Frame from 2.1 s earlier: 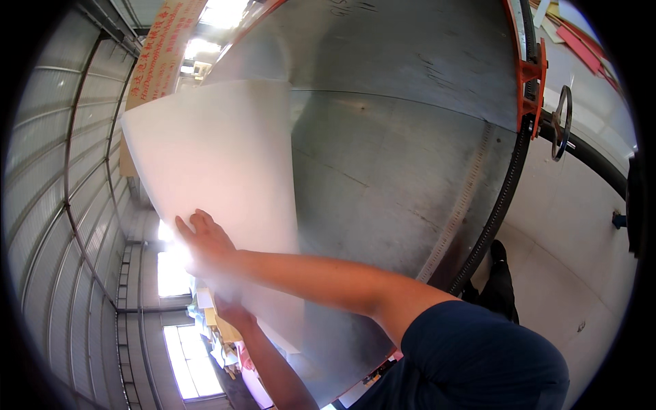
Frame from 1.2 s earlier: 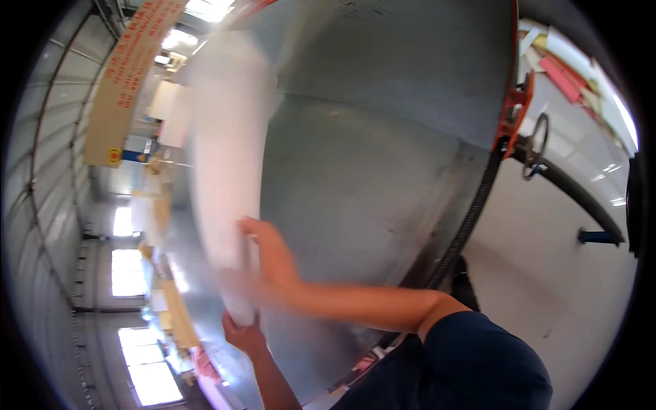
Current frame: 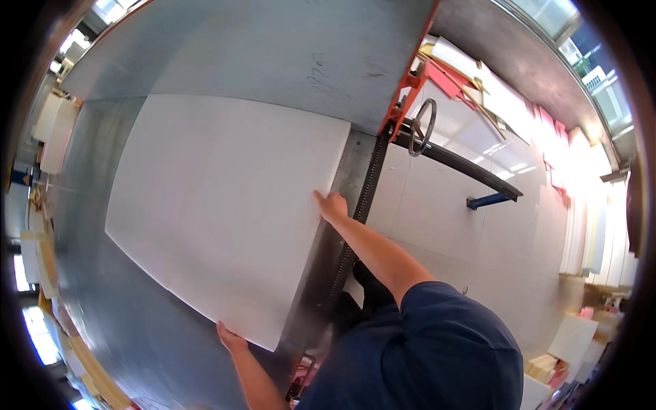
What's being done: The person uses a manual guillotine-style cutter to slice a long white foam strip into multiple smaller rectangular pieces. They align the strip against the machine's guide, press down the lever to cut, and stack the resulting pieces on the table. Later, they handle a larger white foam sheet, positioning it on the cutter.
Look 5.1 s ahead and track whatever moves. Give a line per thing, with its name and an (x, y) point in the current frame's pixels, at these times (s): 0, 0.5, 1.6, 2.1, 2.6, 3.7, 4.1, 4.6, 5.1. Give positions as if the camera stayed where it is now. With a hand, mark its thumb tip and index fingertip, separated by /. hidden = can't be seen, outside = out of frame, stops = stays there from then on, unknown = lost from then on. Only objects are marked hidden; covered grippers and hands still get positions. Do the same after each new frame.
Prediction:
large white foam sheet: (228, 200) (225, 199) (224, 198) (226, 195) (220, 198) (216, 224) (211, 233) (201, 209) (218, 208)
left hand: (218, 321)/(221, 315) (210, 317)/(215, 311) (214, 317)/(219, 312) (213, 317)/(217, 312) (216, 319)/(215, 316) (243, 323)/(248, 316) (253, 318)/(254, 310) (257, 312)/(258, 310) (232, 311)/(234, 306)
right hand: (315, 192)/(330, 201) (308, 195)/(319, 203) (433, 106)/(436, 116) (435, 105)/(439, 113) (365, 151)/(372, 166) (314, 200)/(313, 182) (300, 236)/(290, 217) (303, 238)/(295, 219) (291, 253)/(287, 234)

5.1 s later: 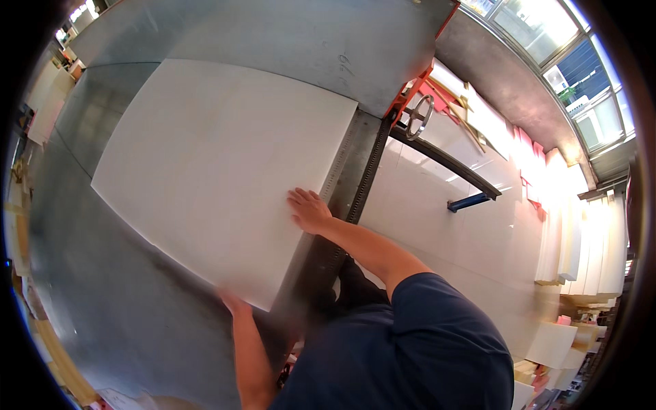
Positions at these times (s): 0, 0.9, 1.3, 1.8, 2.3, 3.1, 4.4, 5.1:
large white foam sheet: (226, 166) (231, 178) (232, 162) (233, 158) (199, 162) (198, 164) (215, 197) (209, 173)
left hand: (224, 279)/(225, 277) (220, 277)/(214, 282) (211, 276)/(203, 283) (210, 286)/(204, 288) (146, 263)/(145, 265) (207, 282)/(197, 276) (204, 274)/(194, 268) (210, 284)/(200, 279)
right hand: (294, 216)/(290, 198) (322, 179)/(335, 164) (265, 106)/(270, 84) (306, 127)/(315, 111) (297, 243)/(294, 220) (307, 232)/(307, 209) (297, 224)/(290, 204) (297, 231)/(291, 212)

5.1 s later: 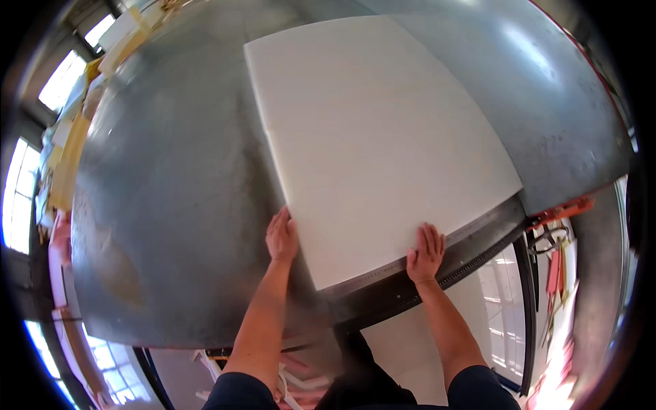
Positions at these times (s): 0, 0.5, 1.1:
large white foam sheet: (371, 133) (358, 118) (364, 119)
left hand: (278, 224)/(271, 213) (291, 227)/(286, 215) (291, 227)/(285, 214)

